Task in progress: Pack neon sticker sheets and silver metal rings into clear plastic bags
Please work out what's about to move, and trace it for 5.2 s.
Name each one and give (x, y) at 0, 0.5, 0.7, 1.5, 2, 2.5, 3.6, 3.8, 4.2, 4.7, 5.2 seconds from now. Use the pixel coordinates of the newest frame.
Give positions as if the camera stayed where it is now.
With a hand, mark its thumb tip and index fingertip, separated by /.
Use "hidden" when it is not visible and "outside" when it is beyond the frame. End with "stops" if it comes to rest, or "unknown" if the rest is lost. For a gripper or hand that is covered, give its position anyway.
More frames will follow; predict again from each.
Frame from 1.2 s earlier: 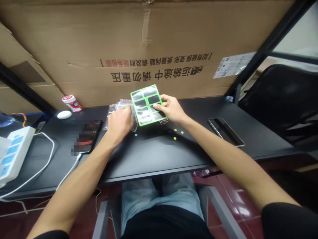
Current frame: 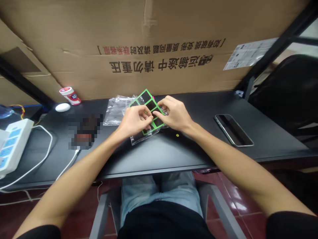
neon green sticker sheet: (148, 110) (146, 111) (145, 114) (154, 141) (156, 143) (156, 142) (157, 140) (156, 141) stops
clear plastic bag: (146, 123) (146, 112) (147, 114) (158, 140) (159, 141) (158, 141) (159, 138) (158, 140) stops
silver metal rings: hidden hidden hidden hidden hidden (171, 107) (163, 120) (159, 129) (152, 143) stops
left hand: (155, 119)/(152, 120) (154, 118)/(153, 116) (155, 119)/(153, 117) (151, 121)/(158, 120) (152, 121)/(156, 123) (152, 123)/(156, 124) (152, 123)/(152, 124) stops
right hand: (155, 113)/(159, 110) (153, 112)/(155, 110) (155, 110)/(159, 114) (161, 131)/(163, 126) (163, 127)/(168, 118) (173, 110)/(172, 108) (161, 118)/(164, 120) (162, 126)/(159, 127) (166, 119)/(165, 118) (167, 117)/(165, 118) (173, 111)/(169, 111)

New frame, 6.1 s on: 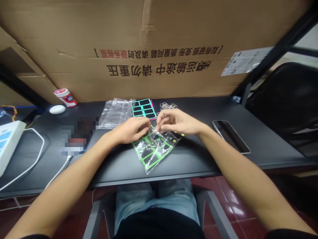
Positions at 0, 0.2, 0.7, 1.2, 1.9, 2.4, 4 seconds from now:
right hand: (161, 131)/(159, 127) (169, 120)/(167, 118) (169, 117)/(167, 119) (162, 133)/(158, 132) (163, 127)/(165, 124) (165, 123)/(166, 122) (171, 106)/(175, 107)

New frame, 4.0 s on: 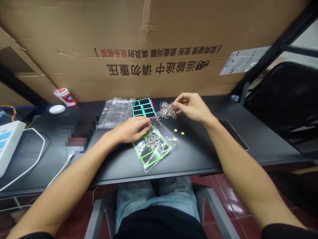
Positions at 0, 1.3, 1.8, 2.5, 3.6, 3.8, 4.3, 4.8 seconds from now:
right hand: (171, 105)/(174, 106) (174, 112)/(175, 110) (174, 116)/(172, 116) (171, 105)/(175, 107) (161, 126)/(158, 123) (175, 114)/(174, 112) (173, 119)/(174, 115) (171, 108)/(174, 108)

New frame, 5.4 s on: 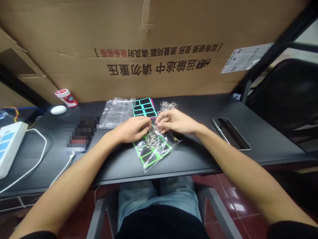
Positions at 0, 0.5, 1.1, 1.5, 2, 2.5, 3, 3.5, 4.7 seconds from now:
neon green sticker sheet: (153, 147) (152, 147) (152, 147) (152, 148) (152, 148) (152, 148) (152, 148) (152, 148) (154, 124)
clear plastic bag: (155, 145) (154, 145) (154, 145) (154, 146) (154, 147) (154, 146) (154, 146) (154, 147) (154, 124)
silver metal rings: (153, 140) (153, 142) (152, 142) (153, 142) (152, 143) (153, 142) (154, 142) (154, 141) (164, 134)
left hand: (149, 129)/(149, 130) (149, 129)/(149, 130) (149, 129)/(149, 130) (148, 129)/(149, 130) (149, 129)/(150, 131) (149, 129)/(150, 130) (148, 129)/(150, 130) (148, 129)/(151, 130) (148, 114)/(145, 111)
right hand: (155, 130)/(156, 127) (171, 111)/(170, 111) (174, 116)/(170, 116) (173, 107)/(172, 107) (157, 131)/(152, 127) (169, 118)/(167, 117) (172, 110)/(169, 111) (163, 134)/(158, 131) (169, 103)/(164, 105)

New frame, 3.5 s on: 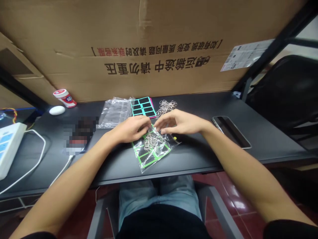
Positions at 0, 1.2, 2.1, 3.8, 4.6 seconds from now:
neon green sticker sheet: (152, 147) (156, 122) (152, 129) (193, 102) (196, 103)
clear plastic bag: (154, 146) (156, 123) (153, 128) (194, 100) (202, 103)
clear plastic bag: hidden (111, 111) (111, 111) (119, 109) (119, 111)
silver metal rings: (154, 141) (164, 133) (163, 136) (192, 109) hidden
left hand: (147, 128)/(150, 129) (147, 113)/(143, 110) (134, 105)/(138, 113) (128, 107)/(124, 110) (127, 112)/(116, 108)
right hand: (163, 133)/(157, 130) (168, 102)/(163, 104) (168, 118)/(164, 114) (200, 99)/(199, 97) (182, 104)/(184, 104)

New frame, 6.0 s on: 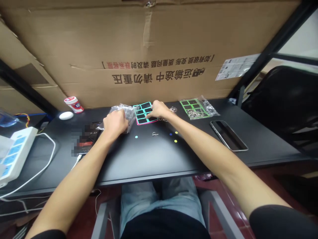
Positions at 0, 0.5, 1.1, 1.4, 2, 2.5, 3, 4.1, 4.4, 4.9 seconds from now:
neon teal sticker sheet: (145, 113) (146, 113) (154, 97) (148, 89) (146, 116) (149, 123) (146, 124) (152, 136) (152, 141) (153, 142)
clear plastic bag: (123, 116) (123, 116) (122, 117) (124, 116) (130, 115) (146, 124) (146, 124) (154, 136) (155, 141) (155, 142)
left hand: (125, 120)/(124, 118) (125, 121)/(125, 118) (124, 118)/(125, 116) (129, 119)/(129, 116) (133, 117)/(134, 109) (147, 121)/(145, 117) (148, 121)/(148, 118) (148, 122)/(154, 118) (142, 121)/(152, 120) (147, 119)/(150, 120)
right hand: (146, 119)/(152, 110) (141, 116)/(150, 107) (160, 91)/(160, 90) (153, 82)/(154, 78) (149, 107)/(150, 104) (151, 117)/(151, 120) (153, 120)/(155, 117) (158, 128)/(156, 121) (158, 131)/(153, 125) (158, 140)/(155, 135)

